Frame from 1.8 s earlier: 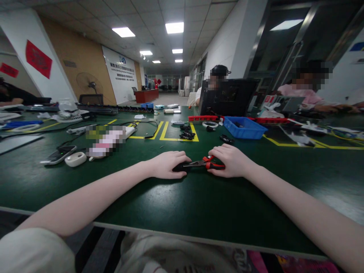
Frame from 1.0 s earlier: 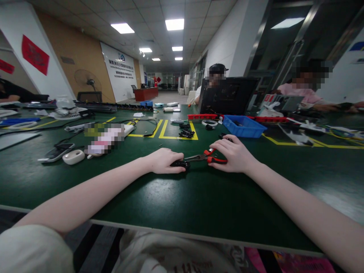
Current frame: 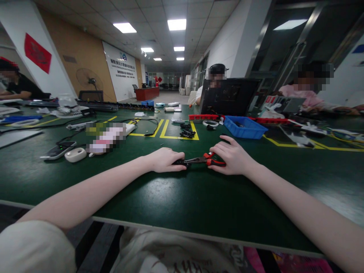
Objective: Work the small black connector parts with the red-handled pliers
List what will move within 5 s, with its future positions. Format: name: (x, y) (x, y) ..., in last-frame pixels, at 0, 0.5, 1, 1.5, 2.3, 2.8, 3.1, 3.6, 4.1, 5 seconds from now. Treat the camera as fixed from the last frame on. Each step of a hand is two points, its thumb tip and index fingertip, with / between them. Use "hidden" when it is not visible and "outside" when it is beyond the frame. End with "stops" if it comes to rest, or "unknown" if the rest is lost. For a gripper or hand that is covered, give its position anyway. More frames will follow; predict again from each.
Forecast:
right hand: (209, 165)/(209, 154) (209, 164)/(209, 154) (209, 164)/(209, 153) (208, 165)/(209, 154) (208, 165)/(210, 153) (211, 161)/(210, 149) (212, 158)/(208, 148) (215, 156)/(205, 149) (212, 158)/(204, 145) (209, 160)/(207, 153)

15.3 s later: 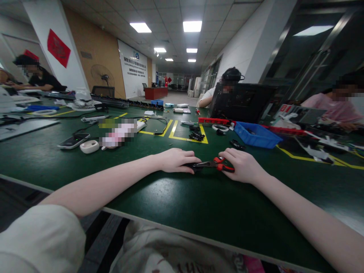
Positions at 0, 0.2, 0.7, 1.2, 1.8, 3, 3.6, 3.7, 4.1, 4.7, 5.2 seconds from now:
red-handled needle-nose pliers: (217, 164) (217, 163) (217, 163) (217, 163) (216, 163) (216, 165) (217, 162) (217, 162) (216, 162) (225, 158) (221, 162)
left hand: (194, 173)/(200, 163) (194, 172)/(201, 163) (194, 172)/(200, 162) (194, 174)/(196, 163) (194, 172)/(197, 161) (194, 172)/(198, 163) (193, 172)/(197, 163) (193, 172)/(197, 163) (194, 171)/(198, 164) (190, 164)/(199, 163) (189, 163)/(198, 164)
right hand: (222, 166)/(219, 157) (222, 166)/(219, 157) (222, 166)/(218, 157) (221, 166)/(217, 157) (221, 166)/(218, 157) (222, 168)/(216, 157) (219, 166)/(222, 155) (219, 167)/(222, 155) (218, 169)/(220, 154) (227, 163)/(226, 147) (222, 167)/(223, 153)

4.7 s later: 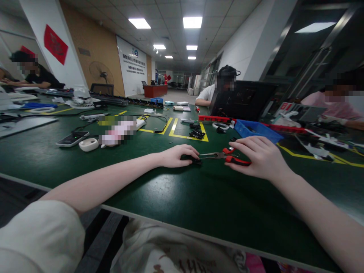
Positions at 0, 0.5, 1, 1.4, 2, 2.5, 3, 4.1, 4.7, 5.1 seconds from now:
red-handled needle-nose pliers: (226, 155) (222, 160) (221, 160) (220, 159) (219, 159) (218, 158) stops
left hand: (191, 162)/(200, 161) (190, 160)/(199, 161) (190, 161)/(198, 163) (193, 165)/(196, 165) (194, 162)/(193, 164) (195, 161)/(193, 163) (195, 162)/(194, 164) (194, 165)/(194, 159) stops
right hand: (228, 161)/(227, 144) (224, 165)/(224, 150) (221, 165)/(222, 151) (222, 164)/(221, 150) (221, 164)/(221, 154) (220, 163)/(222, 151) (219, 166)/(218, 155) (217, 165)/(217, 152) (216, 165)/(217, 154) (216, 166)/(217, 156)

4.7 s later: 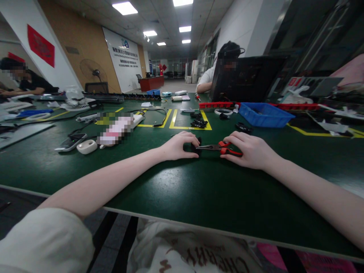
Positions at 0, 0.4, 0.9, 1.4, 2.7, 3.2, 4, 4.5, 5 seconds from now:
right hand: (222, 154)/(223, 143) (223, 156)/(223, 144) (224, 156)/(222, 145) (222, 157)/(221, 149) (225, 156)/(220, 146) (227, 154)/(224, 145) (231, 147)/(232, 145) (235, 151)/(223, 141) (232, 148)/(223, 141)

